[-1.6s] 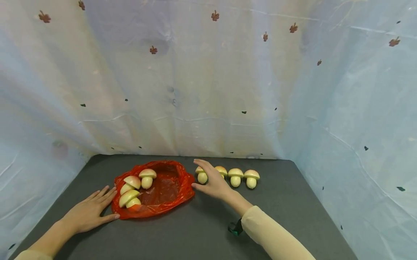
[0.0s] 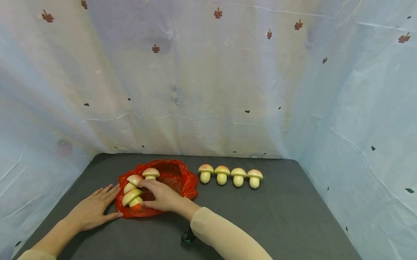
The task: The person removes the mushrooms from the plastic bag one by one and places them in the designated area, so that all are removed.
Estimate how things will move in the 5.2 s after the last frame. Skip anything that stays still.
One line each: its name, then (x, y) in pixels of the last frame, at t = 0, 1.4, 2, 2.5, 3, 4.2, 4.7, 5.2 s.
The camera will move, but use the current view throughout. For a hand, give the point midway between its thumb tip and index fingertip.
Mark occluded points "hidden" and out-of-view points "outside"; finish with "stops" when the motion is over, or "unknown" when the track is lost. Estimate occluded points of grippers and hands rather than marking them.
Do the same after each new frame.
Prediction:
yellow toy mushroom: (133, 199) (134, 200) (134, 199) (139, 194) (157, 182) (214, 184) (215, 192) (215, 194)
right hand: (136, 194) (129, 201) (129, 199) (135, 195) (155, 184) (212, 185) (213, 193) (213, 195)

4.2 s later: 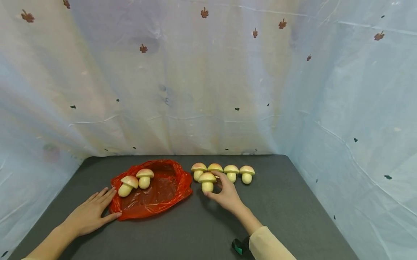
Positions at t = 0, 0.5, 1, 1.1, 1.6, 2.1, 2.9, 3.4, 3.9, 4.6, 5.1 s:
yellow toy mushroom: (207, 182) (208, 190) stops
right hand: (205, 183) (206, 190) (206, 193) (206, 193) (206, 193) (205, 188) (177, 177) (161, 174) (151, 176) (141, 176) (139, 178)

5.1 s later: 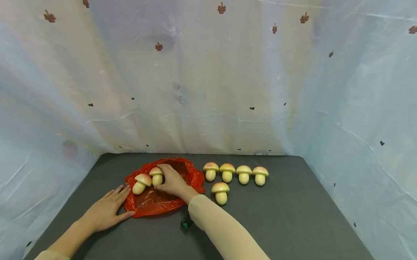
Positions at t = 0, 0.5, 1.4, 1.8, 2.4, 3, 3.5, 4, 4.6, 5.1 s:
yellow toy mushroom: (157, 176) (157, 176) (163, 170) (173, 166) (198, 164) (224, 168) (237, 176) (242, 186) (241, 194) (242, 195)
right hand: (152, 176) (152, 176) (160, 171) (169, 167) (195, 166) (221, 171) (234, 177) (238, 187) (238, 195) (239, 196)

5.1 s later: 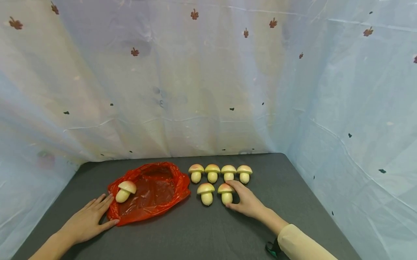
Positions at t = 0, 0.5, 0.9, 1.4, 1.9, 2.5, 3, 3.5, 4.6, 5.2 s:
right hand: (223, 194) (224, 194) (225, 193) (220, 182) (200, 175) (168, 178) (144, 183) (128, 191) (122, 191) (123, 190)

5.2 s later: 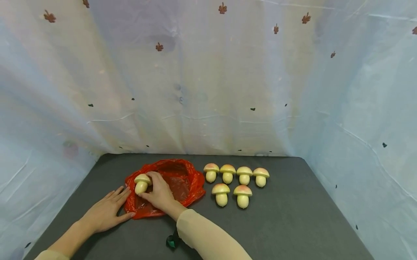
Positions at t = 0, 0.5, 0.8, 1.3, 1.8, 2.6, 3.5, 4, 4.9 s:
yellow toy mushroom: (142, 183) (142, 183) (142, 182) (150, 179) (167, 178) (202, 180) (243, 184) (258, 188) (264, 196)
right hand: (139, 185) (139, 184) (139, 184) (146, 182) (164, 182) (201, 184) (242, 188) (258, 192) (263, 199)

